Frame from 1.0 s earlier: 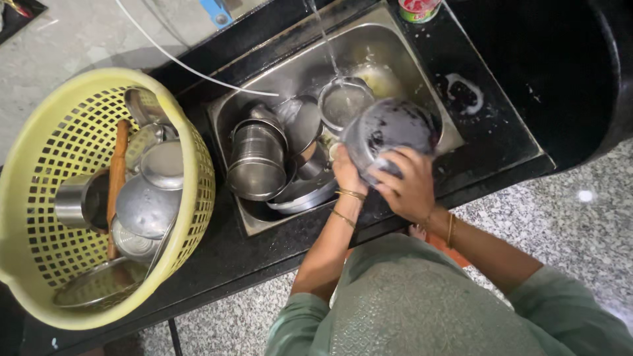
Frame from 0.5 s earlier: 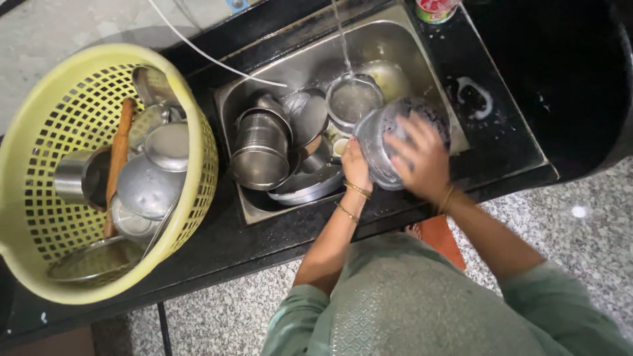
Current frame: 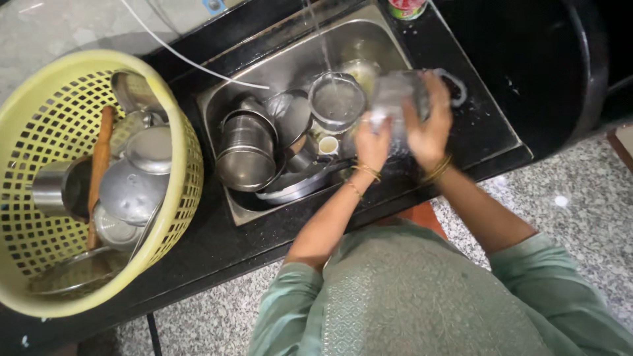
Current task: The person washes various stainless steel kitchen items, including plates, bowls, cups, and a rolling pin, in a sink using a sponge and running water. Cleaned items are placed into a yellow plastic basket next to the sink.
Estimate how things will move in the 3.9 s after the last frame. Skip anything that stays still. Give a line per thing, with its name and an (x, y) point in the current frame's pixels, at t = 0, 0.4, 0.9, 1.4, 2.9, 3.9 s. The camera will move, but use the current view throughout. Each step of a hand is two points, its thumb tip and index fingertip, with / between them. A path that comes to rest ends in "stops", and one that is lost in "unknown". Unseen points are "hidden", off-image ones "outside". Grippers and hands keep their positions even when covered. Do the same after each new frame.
round metal pot: (402, 107) (466, 114) (481, 126) stops
dark soapy sponge: (486, 84) (535, 47) (452, 44) hidden hidden hidden
small white cup: (327, 146) (327, 146) hidden hidden hidden (358, 91)
left hand: (386, 119)/(379, 120) (454, 164)/(457, 152) (372, 148)/(364, 130) (354, 163)/(350, 163) (333, 147)/(334, 158) (353, 94)/(353, 100)
right hand: (418, 101)/(427, 80) (527, 53)/(536, 34) (453, 49)/(458, 34) (436, 35)/(446, 24) (430, 41)/(439, 17) (429, 31)/(440, 7)

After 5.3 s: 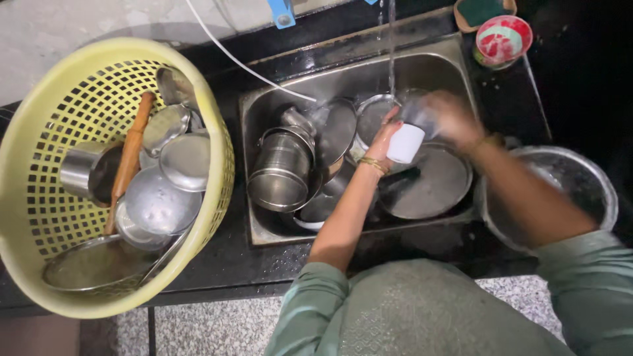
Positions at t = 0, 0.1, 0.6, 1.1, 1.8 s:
dark soapy sponge: (420, 113) (409, 136) hidden hidden hidden
small white cup: (405, 143) (399, 156) (384, 160) (373, 151) (393, 145)
left hand: (399, 126)/(397, 111) (400, 130)/(398, 116) (382, 136)/(392, 146) (367, 138)/(376, 138) (369, 129)/(387, 133)
right hand: (430, 108)/(425, 102) (404, 140)/(407, 133) (373, 182)/(381, 170) (366, 171)/(370, 159) (383, 168)/(389, 152)

